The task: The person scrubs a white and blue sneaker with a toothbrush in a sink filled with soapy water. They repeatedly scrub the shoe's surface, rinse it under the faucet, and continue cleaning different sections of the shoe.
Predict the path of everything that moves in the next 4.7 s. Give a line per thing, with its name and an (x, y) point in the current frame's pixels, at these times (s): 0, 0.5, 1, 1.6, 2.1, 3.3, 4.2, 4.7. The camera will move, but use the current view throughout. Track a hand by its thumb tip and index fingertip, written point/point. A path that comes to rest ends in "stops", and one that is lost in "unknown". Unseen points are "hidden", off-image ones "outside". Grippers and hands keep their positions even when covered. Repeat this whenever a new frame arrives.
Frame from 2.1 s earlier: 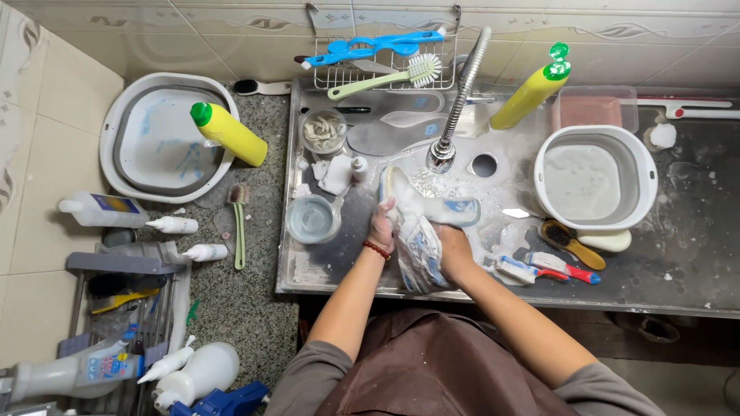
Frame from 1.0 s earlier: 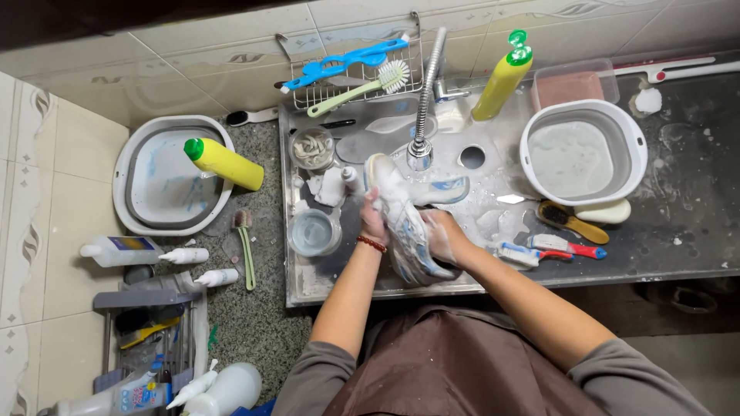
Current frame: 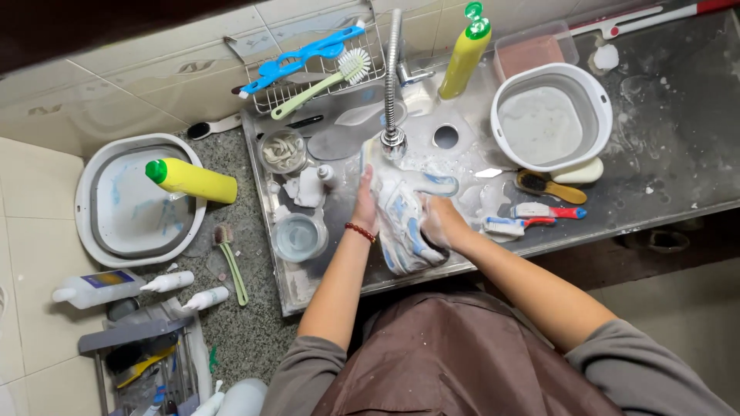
white and blue sneaker: (399, 210) (401, 213) (398, 217) (397, 213) (399, 214) (385, 213) (385, 220) (385, 225)
left hand: (366, 167)/(384, 164) (378, 205)/(385, 202) (378, 212)/(376, 209) (373, 203)/(367, 195) (380, 206)/(382, 201) (365, 214)/(362, 202) (358, 206)/(382, 205) (365, 210)/(392, 207)
right hand: (418, 210)/(409, 205) (415, 217)/(413, 212) (404, 220)/(401, 214) (417, 228)/(420, 226) (415, 230)/(415, 224) (402, 234)/(399, 225) (417, 232)/(419, 227) (425, 239)/(421, 235)

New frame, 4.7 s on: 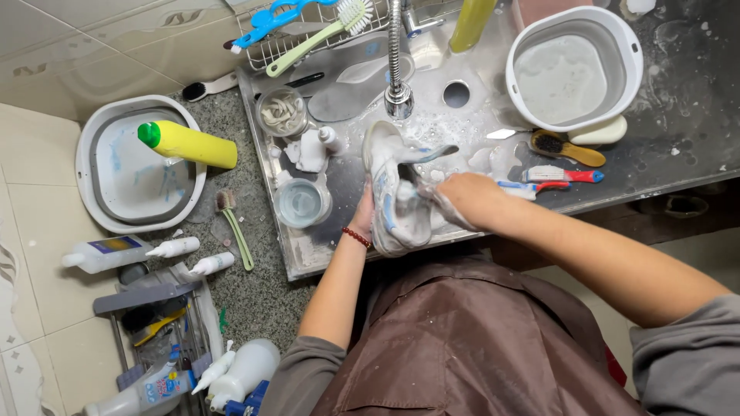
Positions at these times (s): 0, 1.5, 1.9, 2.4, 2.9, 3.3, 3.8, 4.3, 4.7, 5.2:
white and blue sneaker: (393, 190) (389, 182) (391, 182) (407, 178) (423, 181) (415, 178) (407, 176) (412, 183) (412, 184) (416, 176)
blue-handled scrubbing brush: (423, 191) (429, 149) (428, 177) hidden hidden hidden (473, 150) (455, 189) (442, 215) (442, 205)
left hand: (372, 174)/(400, 171) (361, 172)/(385, 164) (363, 176)/(382, 171) (379, 169)/(388, 166) (397, 164)/(403, 170) (388, 165)/(406, 169) (378, 159)/(402, 155) (391, 168)/(410, 174) (387, 162)/(405, 167) (388, 159)/(404, 169)
right hand: (435, 204)/(431, 200) (445, 156)/(440, 148) (439, 185)/(448, 191) (441, 199)/(439, 195) (462, 194)/(460, 192) (450, 184)/(452, 184) (482, 164)/(477, 151) (453, 190)/(448, 186) (449, 211)/(460, 218) (454, 207)/(458, 206)

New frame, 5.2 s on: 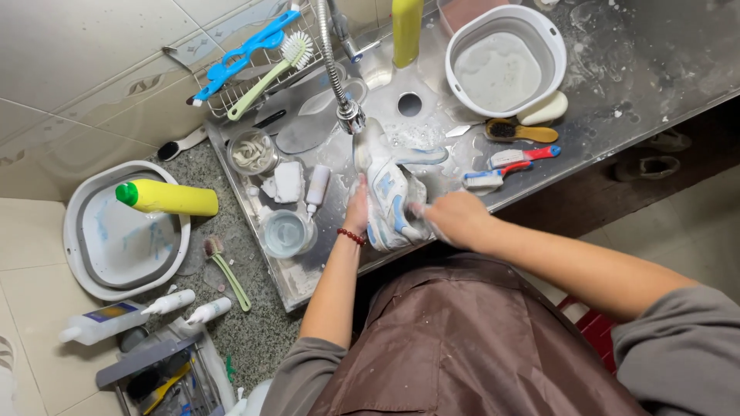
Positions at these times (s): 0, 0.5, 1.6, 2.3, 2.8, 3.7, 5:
white and blue sneaker: (390, 190) (394, 188) (376, 184) (374, 189) (375, 185) (378, 184) (370, 184)
blue-handled scrubbing brush: (416, 209) (419, 238) (377, 232) (393, 213) (401, 192) (401, 207) (379, 234)
left hand: (360, 179)/(378, 185) (368, 175)/(370, 173) (344, 205)/(351, 201) (343, 205)/(350, 204) (342, 204)/(344, 206) (347, 204)/(350, 206) (335, 207)/(347, 203)
right hand: (427, 208)/(432, 207) (423, 241)/(419, 235) (384, 234)/(371, 231) (403, 214)/(389, 212) (408, 206)/(400, 204) (404, 210)/(397, 205) (388, 233)/(376, 236)

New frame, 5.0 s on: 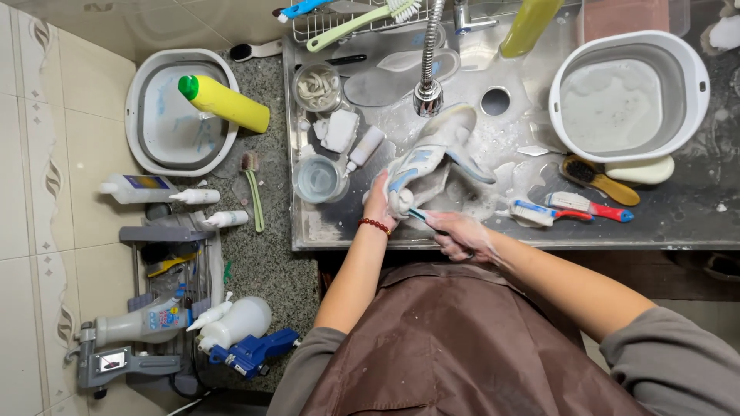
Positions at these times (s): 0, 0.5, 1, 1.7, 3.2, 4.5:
white and blue sneaker: (430, 159) (434, 153) (438, 145) (443, 137) (444, 159) (433, 159)
blue-handled scrubbing brush: (417, 215) (415, 203) (424, 205) (429, 191) (429, 197) (412, 206)
left hand: (386, 168)/(399, 168) (397, 164)/(400, 165) (393, 154)/(382, 158) (400, 156)/(399, 156) (408, 159)/(389, 156) (391, 164)/(382, 168)
right hand: (427, 219)/(414, 215) (419, 214)/(414, 202) (428, 215)/(429, 198) (432, 204)/(431, 191) (436, 213)/(429, 198) (418, 212)/(406, 202)

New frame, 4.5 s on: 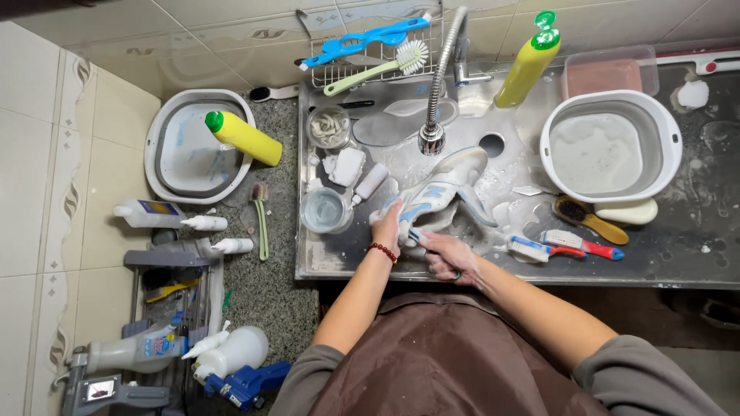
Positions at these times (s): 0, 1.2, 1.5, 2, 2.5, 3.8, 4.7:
white and blue sneaker: (437, 194) (430, 191) (435, 192) (430, 210) (439, 197) (442, 199) (450, 206)
blue-handled scrubbing brush: (416, 237) hidden hidden (461, 204) (419, 221) (420, 227) (487, 174)
left hand: (397, 196)/(388, 201) (414, 192)/(414, 195) (415, 189)/(417, 195) (412, 191)/(416, 191) (415, 191)/(421, 193) (416, 188)/(429, 183) (428, 233)/(415, 194)
right hand: (422, 242)/(410, 233) (416, 229)/(423, 222) (424, 231)/(426, 227) (458, 223)/(458, 210) (415, 225)/(418, 224) (417, 234)/(418, 227) (476, 193)/(485, 174)

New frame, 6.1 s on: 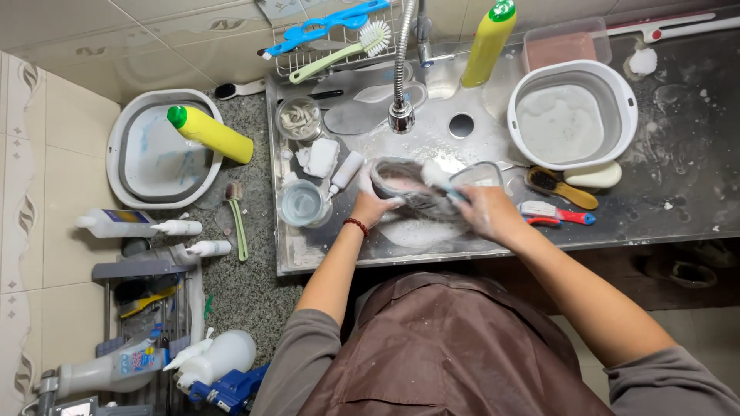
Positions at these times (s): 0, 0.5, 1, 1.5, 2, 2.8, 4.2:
white and blue sneaker: (430, 192) (452, 201) (456, 207) (464, 214) (473, 197) (472, 200) (478, 191)
blue-handled scrubbing brush: (451, 190) (414, 212) (421, 219) (425, 237) (430, 224) (431, 221) (433, 203)
left hand: (403, 201)/(375, 161) (424, 227)/(411, 191) (413, 233)/(416, 207) (424, 234)/(425, 210) (421, 231)/(432, 202) (426, 225)/(426, 197) (446, 217)/(427, 187)
right hand: (454, 201)/(453, 190) (422, 218)/(414, 221) (427, 228)/(434, 237) (428, 243)/(430, 251) (432, 231)/(439, 241) (434, 236)/(429, 229) (439, 207)/(441, 214)

